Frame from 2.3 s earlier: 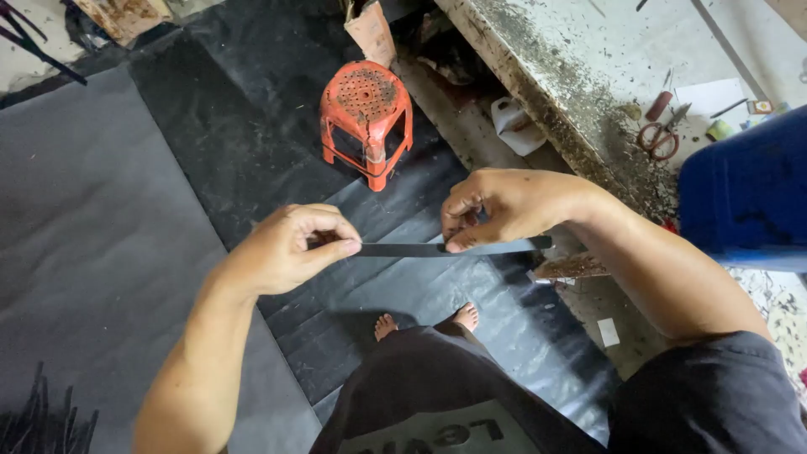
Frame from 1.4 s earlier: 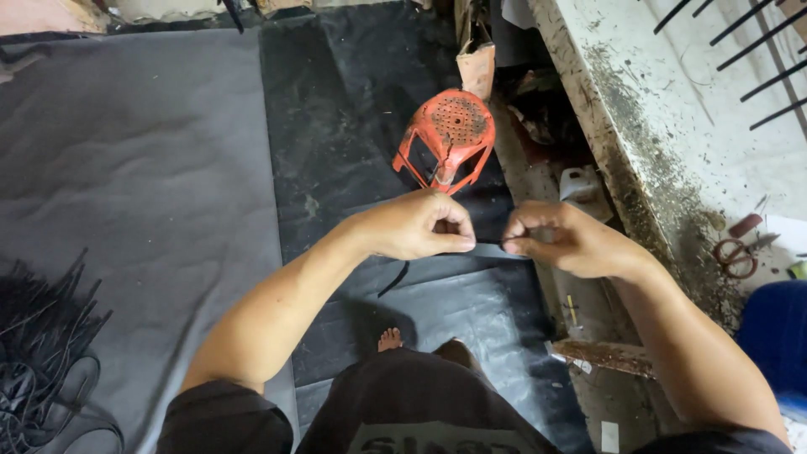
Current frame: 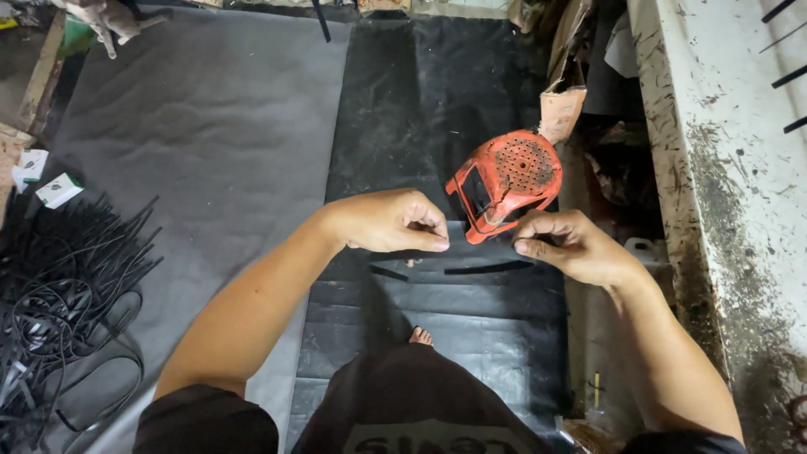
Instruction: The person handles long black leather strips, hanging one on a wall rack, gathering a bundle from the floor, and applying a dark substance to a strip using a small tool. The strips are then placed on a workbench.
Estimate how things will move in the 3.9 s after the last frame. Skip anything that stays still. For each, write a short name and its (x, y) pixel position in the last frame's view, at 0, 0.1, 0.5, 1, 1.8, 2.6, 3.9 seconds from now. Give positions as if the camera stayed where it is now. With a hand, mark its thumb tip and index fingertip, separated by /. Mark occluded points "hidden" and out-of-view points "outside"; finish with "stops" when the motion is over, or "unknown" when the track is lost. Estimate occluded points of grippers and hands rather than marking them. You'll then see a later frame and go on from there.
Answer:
long black leather strip: (479, 248) (478, 242) (447, 214) (351, 163) (315, 115) (302, 34) outside
left hand: (444, 246)/(443, 255) (449, 242)/(447, 252) (425, 210)/(422, 221) (336, 151)/(336, 163) (296, 105)/(294, 117) (279, 9)/(278, 22) outside
right hand: (518, 249)/(520, 256) (506, 245)/(505, 249) (468, 218)/(467, 221) (363, 167)/(359, 169) (326, 127)/(324, 127) (328, 45)/(329, 54) outside

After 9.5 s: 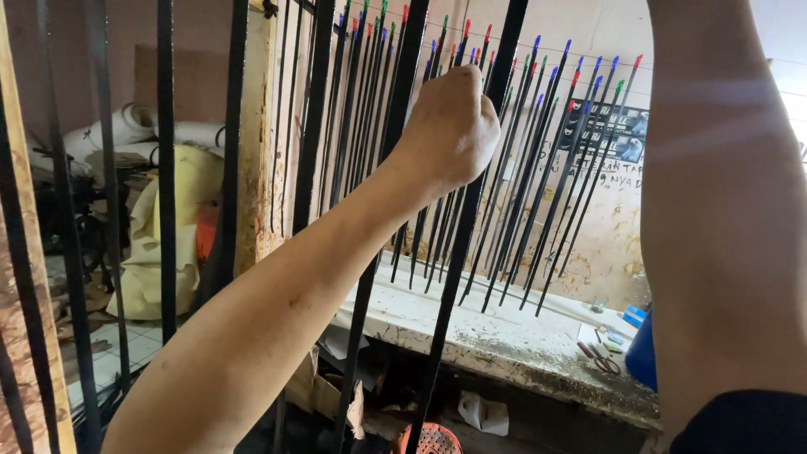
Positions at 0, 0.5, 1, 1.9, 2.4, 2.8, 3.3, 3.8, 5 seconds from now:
long black leather strip: (469, 214) (447, 241) hidden hidden hidden hidden hidden hidden hidden
left hand: (468, 112)/(477, 125) (455, 140)/(464, 113) (517, 257)/(545, 179) outside (748, 436)/(759, 449) (697, 372)/(706, 378) (627, 350)/(628, 341) outside/(650, 451) unknown

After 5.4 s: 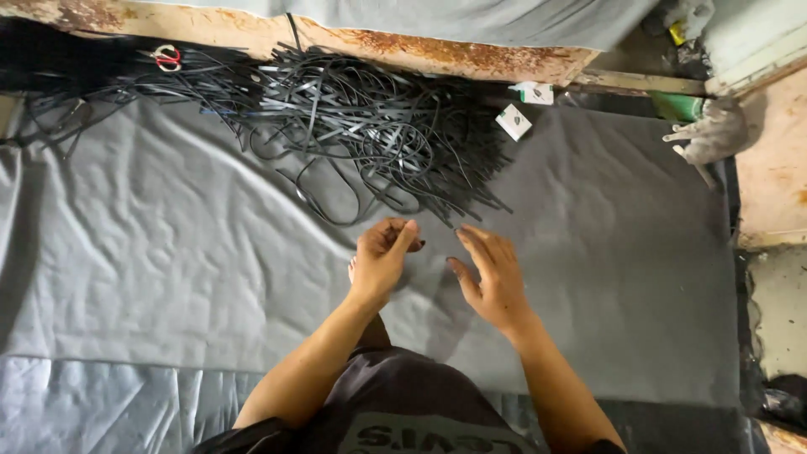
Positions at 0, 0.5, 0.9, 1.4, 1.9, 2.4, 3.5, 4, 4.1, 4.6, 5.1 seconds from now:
bundle of black leather strips: hidden hidden hidden hidden (392, 112) (381, 126) (382, 123) (372, 118) (372, 123) (375, 133) (372, 131)
left hand: (413, 224)/(416, 233) (385, 75)/(390, 79) (384, 82)/(389, 84) (377, 118)/(380, 118) (374, 111)/(383, 120) (359, 102)/(370, 106) (368, 99)/(376, 108) (364, 97)/(373, 107) (363, 101)/(372, 110) (358, 104)/(364, 114) (359, 99)/(365, 111)
right hand: (449, 261)/(456, 236) (417, 100)/(421, 77) (417, 91)/(420, 83) (400, 140)/(399, 129) (392, 109)/(395, 108) (391, 138)/(393, 135) (420, 143)/(422, 141) (386, 129)/(387, 132) (384, 129)/(387, 127) (390, 145)/(390, 143) (418, 166)/(416, 168)

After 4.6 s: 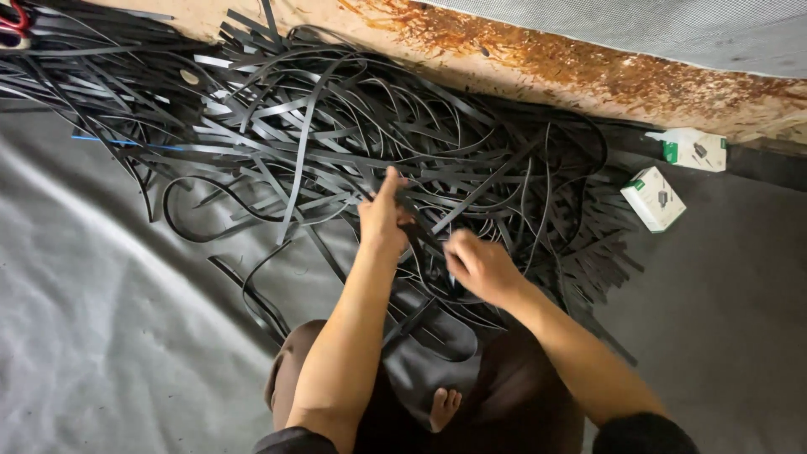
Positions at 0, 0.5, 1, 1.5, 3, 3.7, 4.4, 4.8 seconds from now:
bundle of black leather strips: (421, 232) (411, 214) (403, 235) (427, 246) (426, 235) (389, 243) (358, 199) (404, 227)
left hand: (390, 168)/(402, 190) (395, 161)/(408, 188) (408, 181)/(416, 205) (443, 194)/(443, 212) (422, 167)/(423, 181) (367, 175)/(391, 195) (332, 126)/(339, 146) (430, 189)/(433, 192)
right hand: (451, 255)/(451, 251) (488, 275)/(482, 275) (439, 225)/(444, 213) (462, 206)/(465, 206) (446, 197)/(444, 201) (419, 218)/(421, 216) (477, 302)/(476, 297) (460, 170)/(448, 148)

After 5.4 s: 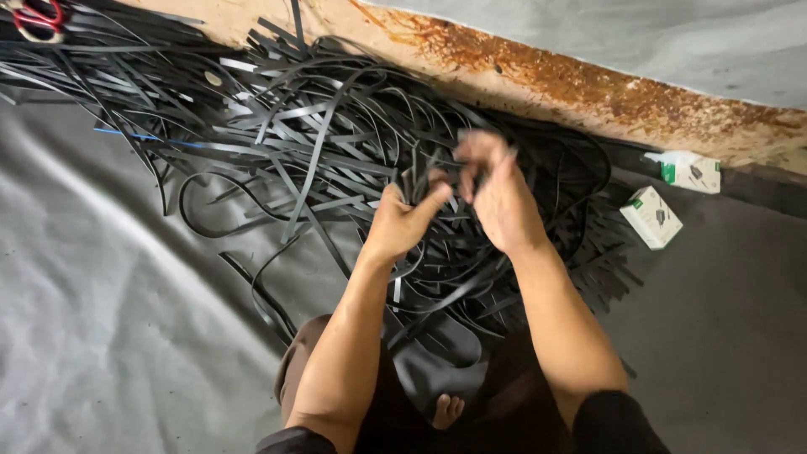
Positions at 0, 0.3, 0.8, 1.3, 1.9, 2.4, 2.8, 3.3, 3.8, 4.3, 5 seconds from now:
bundle of black leather strips: (424, 227) (410, 225) (380, 231) (418, 212) (424, 237) (422, 239) (391, 235) (377, 252) (408, 225) (444, 220) (393, 216)
left hand: (452, 187)/(449, 178) (417, 173)/(412, 201) (372, 168)/(367, 189) (419, 150)/(406, 164) (444, 185)/(446, 187) (447, 196)/(438, 194) (380, 165)/(388, 185) (368, 187)/(376, 202) (401, 164)/(398, 187) (464, 201)/(458, 188) (397, 152)/(394, 161)
right hand: (499, 162)/(459, 157) (470, 120)/(444, 114) (421, 204)/(425, 201) (452, 264)/(468, 269) (461, 168)/(449, 159) (430, 237)/(428, 210) (432, 174)/(430, 167) (381, 158)/(399, 137) (434, 208)/(435, 181) (467, 191)/(459, 161) (458, 261)/(461, 215)

